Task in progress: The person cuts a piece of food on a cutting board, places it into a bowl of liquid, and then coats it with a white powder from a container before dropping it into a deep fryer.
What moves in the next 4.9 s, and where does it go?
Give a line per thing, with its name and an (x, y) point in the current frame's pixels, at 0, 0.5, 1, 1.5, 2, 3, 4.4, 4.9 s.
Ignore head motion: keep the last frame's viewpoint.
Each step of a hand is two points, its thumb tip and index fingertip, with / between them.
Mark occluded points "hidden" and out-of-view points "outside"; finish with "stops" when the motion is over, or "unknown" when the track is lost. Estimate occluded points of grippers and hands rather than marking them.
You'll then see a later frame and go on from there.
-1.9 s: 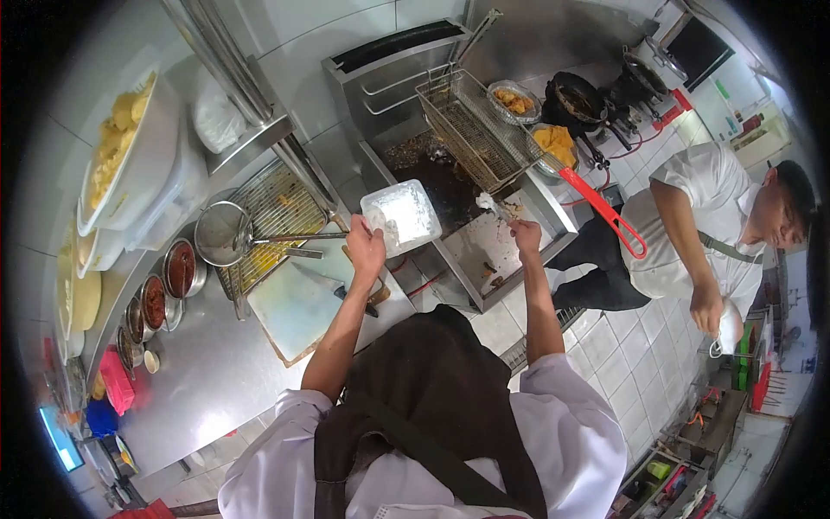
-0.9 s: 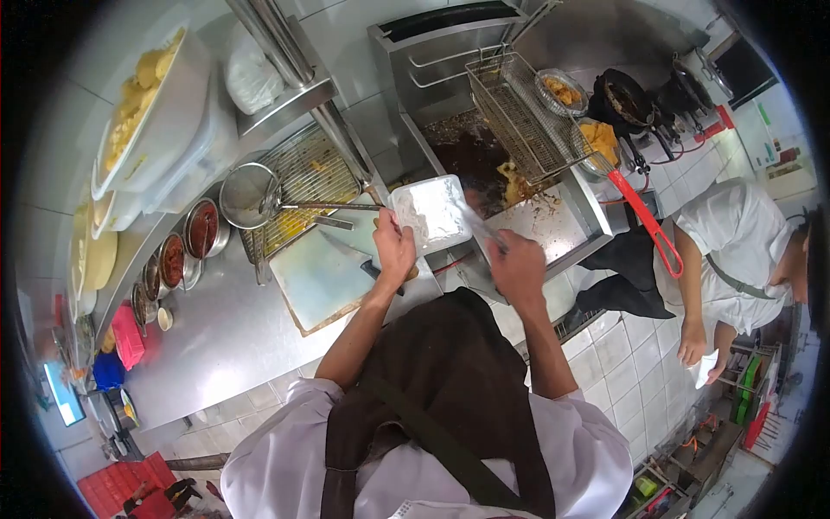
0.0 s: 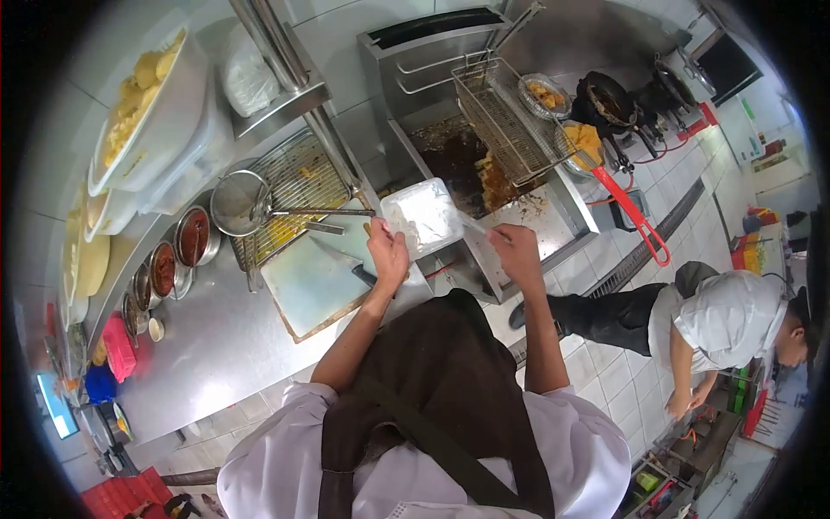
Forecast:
small metal tongs: (475, 227) (527, 204) (523, 203) (429, 231) (426, 225) (520, 202) (421, 243) (445, 240)
flour-coated food piece: (456, 221) (517, 201) (511, 189) (485, 174) hidden hidden hidden hidden
right hand: (490, 227)/(491, 228) (527, 205)/(534, 214) (526, 210)/(536, 216) (439, 239)/(451, 235) (435, 235)/(442, 232) (521, 210)/(529, 214) (436, 259)/(439, 257) (460, 246)/(470, 246)

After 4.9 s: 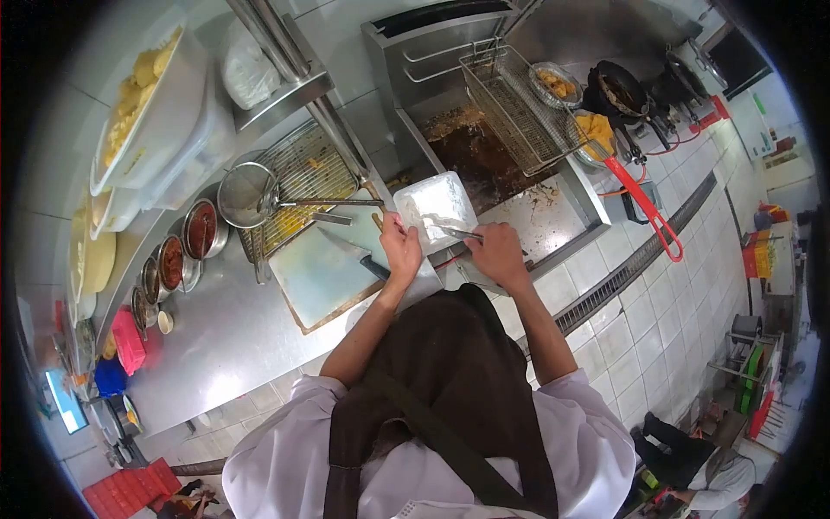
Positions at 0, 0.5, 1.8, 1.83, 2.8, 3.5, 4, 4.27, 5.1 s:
square plastic container of white powder: (434, 211) (444, 213) (448, 221) (449, 222) (431, 215) (429, 216) (434, 216) (437, 217) (423, 214)
small metal tongs: (454, 231) (463, 229) (457, 211) (457, 211) (519, 197) (520, 191) (443, 230) (432, 233) (527, 198)
flour-coated food piece: hidden hidden (442, 218) (443, 219) (508, 186) (502, 186) (502, 186) hidden hidden
flour-coated food piece: hidden hidden hidden hidden hidden hidden hidden (421, 234) (513, 186)
right hand: (469, 237)/(479, 237) (475, 239)/(487, 237) (477, 223)/(468, 209) (476, 221)/(470, 209) (528, 199)/(526, 206) (529, 201)/(537, 204) (452, 241)/(463, 236) (450, 240)/(452, 238) (534, 200)/(538, 205)

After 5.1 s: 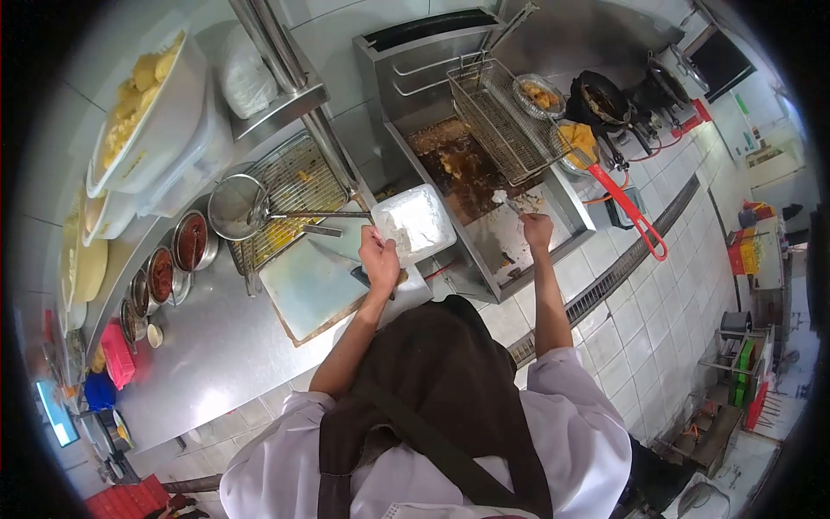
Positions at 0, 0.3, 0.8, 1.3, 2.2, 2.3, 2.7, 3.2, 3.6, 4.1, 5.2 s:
square plastic container of white powder: (414, 224) (415, 224) (417, 223) (423, 225) (421, 223) (424, 220) (429, 216) (419, 221) (421, 219) (427, 220) (430, 226)
small metal tongs: (514, 208) (518, 203) (446, 234) (430, 242) (448, 229) (454, 227) (501, 203) (519, 204) (503, 191) (420, 222) (428, 239)
flour-coated food piece: (499, 196) (503, 198) (486, 184) hidden hidden hidden hidden hidden hidden hidden hidden
flour-coated food piece: hidden hidden hidden hidden (424, 218) (429, 214) (477, 187) (507, 197) (483, 188) (483, 188) hidden
left hand: (389, 237)/(382, 233) (389, 237)/(382, 232) (393, 238)/(387, 232) (398, 241)/(393, 236) (401, 235)/(392, 229) (403, 231)/(394, 224) (406, 226)/(398, 221) (396, 233)/(387, 228) (397, 232)/(389, 226) (403, 235)/(395, 229) (403, 239)/(396, 233)
right hand: (520, 209)/(524, 214) (520, 209)/(528, 213) (458, 241)/(469, 241) (441, 246)/(445, 246) (461, 236)/(471, 237) (468, 233)/(476, 234) (519, 214)/(517, 220) (519, 209)/(526, 216) (512, 203)/(519, 208) (428, 232)/(440, 230) (445, 245)/(448, 244)

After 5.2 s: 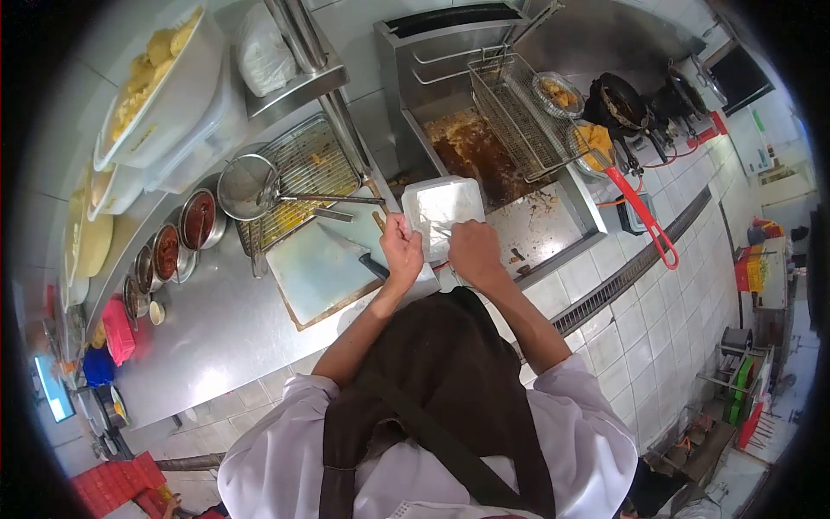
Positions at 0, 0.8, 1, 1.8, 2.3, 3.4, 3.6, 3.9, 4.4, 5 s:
square plastic container of white powder: (444, 217) (442, 219) (442, 218) (438, 220) (438, 217) (367, 211) (343, 208) (335, 207) (320, 201) (299, 164)
small metal tongs: (441, 230) (442, 240) (438, 239) (449, 215) (434, 241) (390, 222) (378, 223) (336, 224) (335, 213) (318, 167)
left hand: (415, 228)/(409, 221) (414, 231)/(409, 225) (415, 231)/(409, 225) (412, 231)/(406, 228) (411, 229)/(405, 225) (342, 230)/(335, 225) (320, 229)/(315, 225) (314, 231)/(307, 230) (301, 224)/(293, 222) (276, 182)/(269, 180)
right hand: (458, 237)/(461, 236) (452, 247)/(458, 243) (455, 247)/(458, 241) (458, 232)/(459, 230) (449, 246)/(455, 244) (401, 233)/(413, 228) (386, 224)/(399, 219) (344, 226)/(353, 220) (346, 215)/(356, 207) (336, 182)/(339, 156)

